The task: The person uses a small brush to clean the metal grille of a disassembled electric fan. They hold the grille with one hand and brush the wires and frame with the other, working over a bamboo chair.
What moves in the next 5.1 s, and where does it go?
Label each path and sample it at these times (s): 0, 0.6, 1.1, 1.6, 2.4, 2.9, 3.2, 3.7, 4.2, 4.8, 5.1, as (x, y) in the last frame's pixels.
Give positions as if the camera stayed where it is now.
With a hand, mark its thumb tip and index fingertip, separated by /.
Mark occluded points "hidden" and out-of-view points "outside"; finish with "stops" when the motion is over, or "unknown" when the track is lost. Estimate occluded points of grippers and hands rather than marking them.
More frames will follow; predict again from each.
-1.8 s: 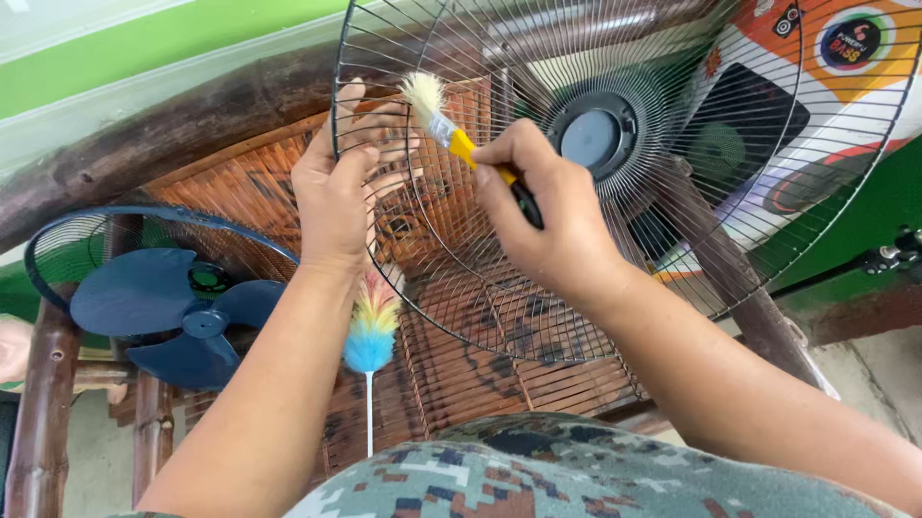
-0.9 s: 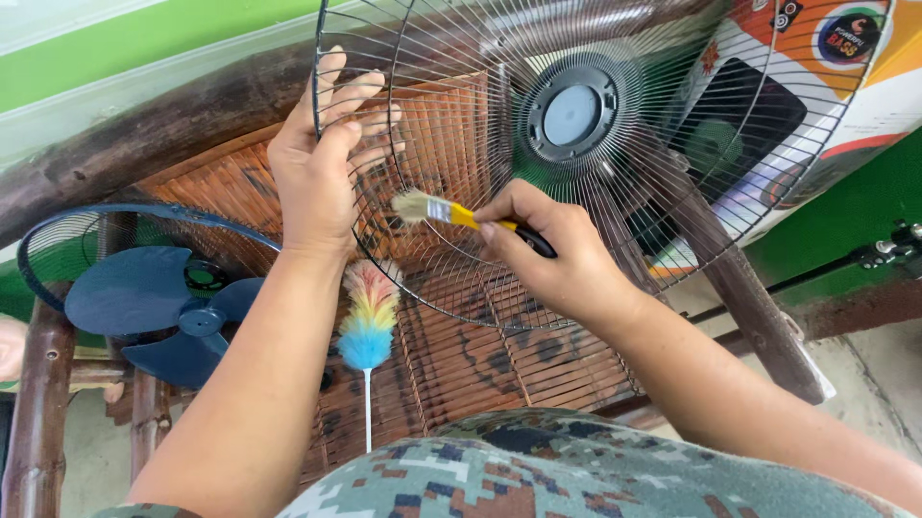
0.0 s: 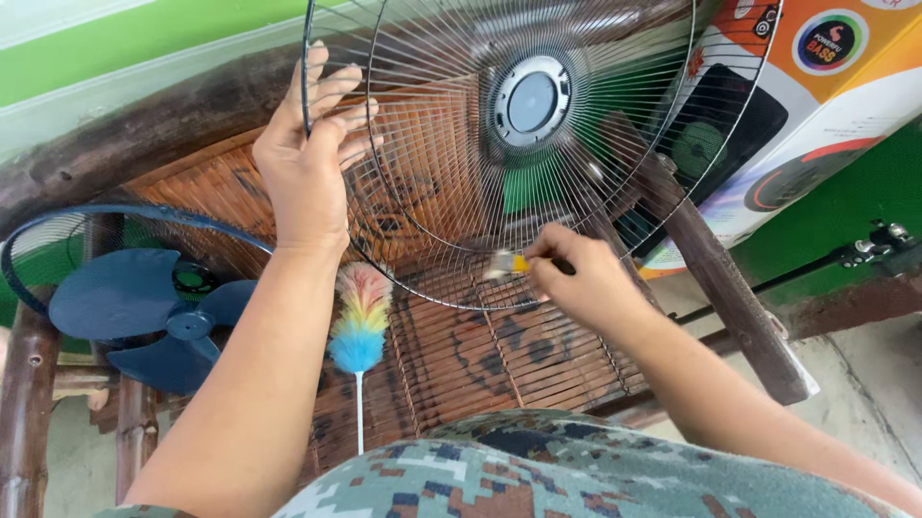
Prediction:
round wire fan grille with blue center cap: (533, 104) (525, 105) (552, 154) (543, 143) (554, 142) (557, 151) (549, 152) (556, 169) (562, 185) (521, 170) (532, 184)
small paintbrush with yellow and black handle: (520, 263) (612, 227) (637, 94) (630, 166) (666, 104) (720, 67) (698, 77) (678, 69) (646, 51) (682, 180) (675, 66)
left hand: (333, 123)/(322, 53) (325, 123)/(314, 53) (371, 154)/(368, 95) (359, 149)/(353, 85) (363, 146)/(359, 85) (369, 158)/(362, 93) (365, 156)/(361, 97) (388, 168)/(391, 111) (401, 182)/(404, 128) (355, 171)/(350, 118) (370, 188)/(373, 132)
right hand: (544, 266)/(541, 264) (633, 225)/(629, 225) (661, 109)/(664, 107) (655, 175)/(657, 172) (680, 125)/(686, 120) (717, 88)/(720, 80) (702, 98)/(705, 94) (680, 90)/(689, 81) (647, 82)/(652, 77) (710, 163)/(707, 164) (683, 80)/(688, 77)

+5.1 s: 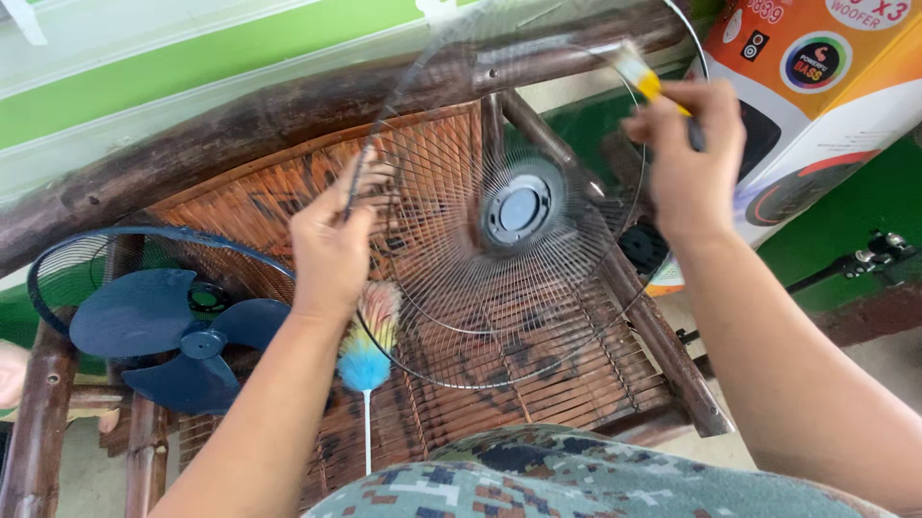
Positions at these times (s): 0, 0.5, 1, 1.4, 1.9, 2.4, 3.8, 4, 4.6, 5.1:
round wire fan grille with blue center cap: (521, 201) (521, 194) (519, 172) (500, 165) (493, 205) (504, 283) (552, 326) (552, 318) (493, 309) (492, 307)
small paintbrush with yellow and black handle: (651, 88) (451, 320) (589, 269) (547, 293) (579, 313) (656, 336) (612, 311) (600, 282) (524, 264) (529, 232)
left hand: (366, 209)/(368, 156) (391, 179)/(392, 131) (375, 155)/(376, 103) (358, 153)/(361, 114) (374, 204)/(361, 157) (398, 276)/(383, 257) (577, 360)/(577, 338) (552, 326)/(566, 322) (458, 251)/(474, 257) (456, 248)/(469, 254)
right hand: (659, 100)/(664, 97) (476, 338)/(470, 332) (585, 278)/(588, 271) (552, 296)/(552, 291) (588, 307)/(584, 304) (666, 311)/(668, 333) (581, 271)/(602, 291) (569, 242)/(591, 266) (541, 253)/(536, 262) (544, 220)/(543, 228)

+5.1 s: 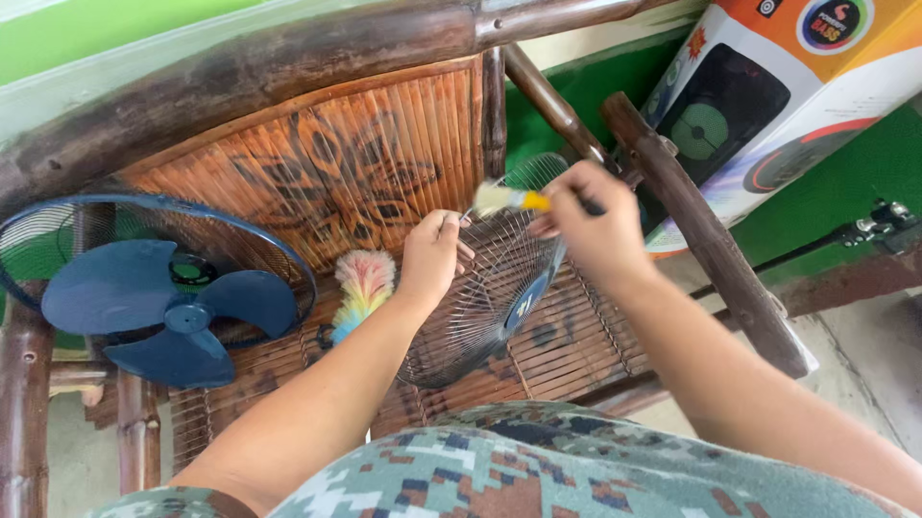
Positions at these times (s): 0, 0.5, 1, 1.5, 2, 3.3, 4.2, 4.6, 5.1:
small paintbrush with yellow and black handle: (534, 201) (541, 209) (577, 204) (559, 219) (646, 218) (573, 242) (555, 287) (549, 308) (552, 314)
left hand: (454, 218)/(466, 225) (456, 223)/(463, 232) (454, 236)/(456, 253) (438, 242)/(426, 280) (434, 244)/(419, 281) (463, 200)/(459, 240) (434, 203)/(433, 243) (414, 207)/(417, 246) (424, 203)/(425, 245)
right hand: (551, 188)/(549, 197) (559, 200)/(556, 207) (599, 195)/(593, 199) (583, 214)/(577, 221) (663, 215)/(662, 215) (591, 231)/(581, 243) (567, 283)/(557, 292) (552, 292)/(545, 303) (559, 304)/(548, 318)

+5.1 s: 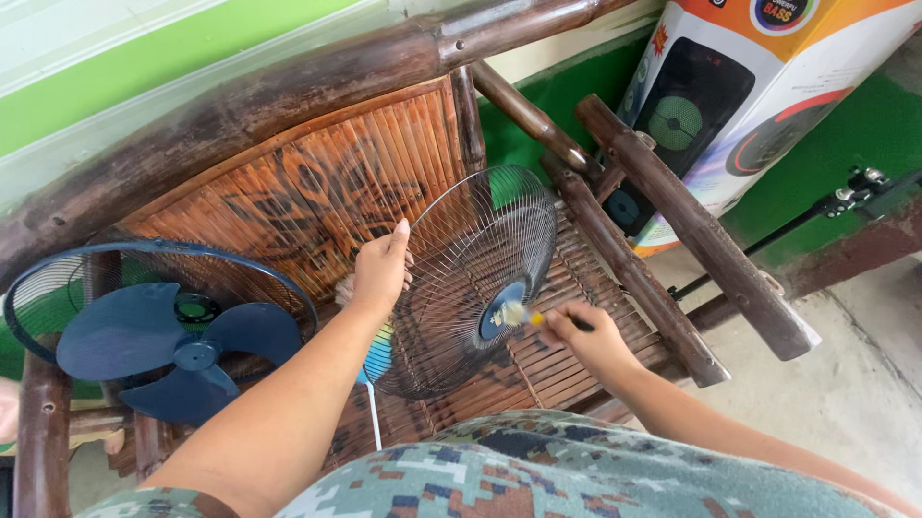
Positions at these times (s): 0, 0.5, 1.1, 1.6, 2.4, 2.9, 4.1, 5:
round wire fan grille with blue center cap: (468, 282) (472, 287) (477, 288) (475, 281) (478, 281) (480, 278) (494, 290) (498, 296)
small paintbrush with yellow and black handle: (537, 318) (519, 290) (496, 251) (534, 300) (522, 297) (527, 299) (503, 269) (569, 216)
left hand: (404, 223)/(410, 263) (418, 218)/(423, 258) (435, 220)/(440, 253) (434, 212)/(436, 248) (434, 211)/(442, 243) (439, 210)/(447, 241) (445, 225)/(469, 254) (449, 249)/(439, 283)
right hand: (543, 308)/(534, 322) (534, 293)/(525, 301) (508, 246)/(503, 260) (544, 301)/(539, 311) (531, 301)/(529, 313) (539, 298)/(530, 307) (526, 283)/(516, 287) (600, 204)/(588, 211)

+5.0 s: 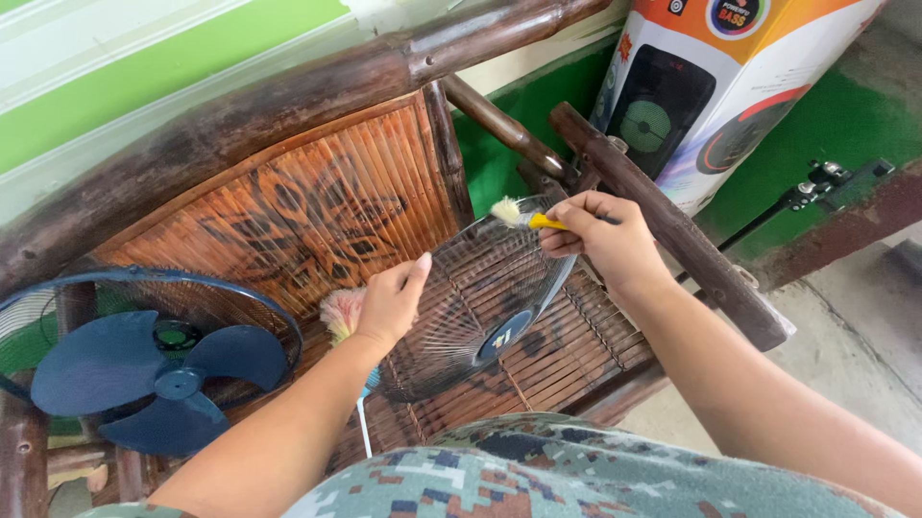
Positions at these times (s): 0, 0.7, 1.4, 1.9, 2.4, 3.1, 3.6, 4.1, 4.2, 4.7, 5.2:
round wire fan grille with blue center cap: (478, 304) (465, 314) (469, 306) (470, 292) (464, 295) (453, 302) stops
small paintbrush with yellow and black handle: (542, 222) (566, 225) (555, 226) (547, 216) (539, 227) (514, 237) (527, 238) (524, 236) (522, 237) (514, 239) (534, 240)
left hand: (427, 260)/(419, 294) (384, 276)/(369, 319) (447, 232)/(428, 269) (438, 235)/(420, 277) (421, 243)/(401, 285) (408, 268)/(401, 283) (430, 262)/(408, 279) (429, 257)/(411, 273) (429, 256)/(412, 271) (425, 260)/(415, 275) (421, 268)/(413, 284)
right hand: (570, 208)/(560, 215) (588, 207)/(577, 215) (584, 207)/(572, 215) (575, 204)/(565, 209) (563, 212)/(552, 219) (534, 220)/(525, 228) (544, 223)/(539, 232) (539, 232)/(526, 233) (532, 235)/(522, 238) (530, 230)/(518, 234) (555, 230)/(541, 233)

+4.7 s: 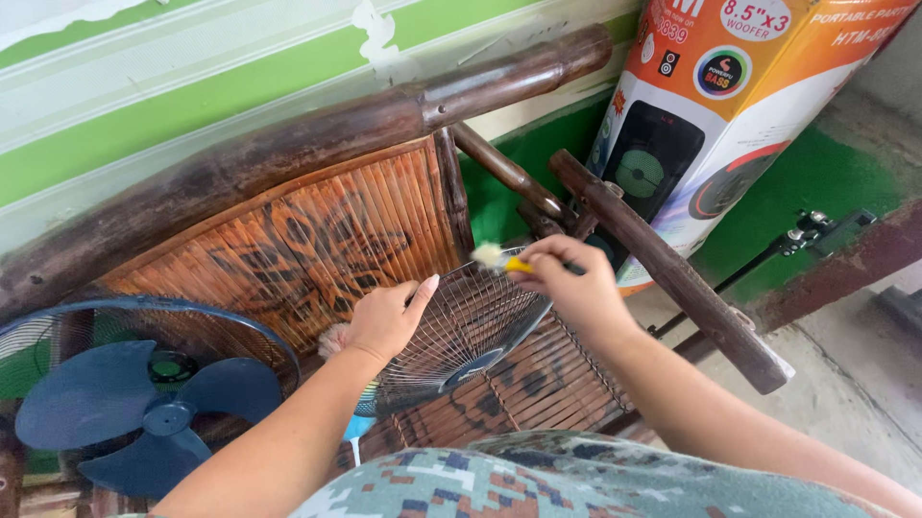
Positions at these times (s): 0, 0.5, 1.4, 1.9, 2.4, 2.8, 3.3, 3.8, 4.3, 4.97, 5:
small paintbrush with yellow and black handle: (519, 265) (537, 267) (546, 268) (536, 264) (547, 266) (547, 263) (549, 246) (581, 260) (529, 267) (495, 278) (496, 281)
left hand: (433, 284)/(420, 299) (429, 292)/(419, 308) (410, 296)/(395, 322) (396, 301)/(380, 332) (434, 285)/(409, 290) (464, 270)/(436, 293) (432, 272)/(403, 307) (409, 293)/(393, 320) (410, 279)/(392, 317) (431, 269)/(406, 297) (433, 270)/(408, 298)
right hand: (534, 256)/(522, 260) (557, 257)/(543, 260) (568, 260)/(553, 260) (569, 255)/(553, 256) (575, 254)/(561, 258) (535, 266)/(541, 267) (543, 236)/(546, 247) (576, 247)/(576, 255) (521, 258)/(525, 265) (506, 270)/(508, 274) (499, 275)/(501, 278)

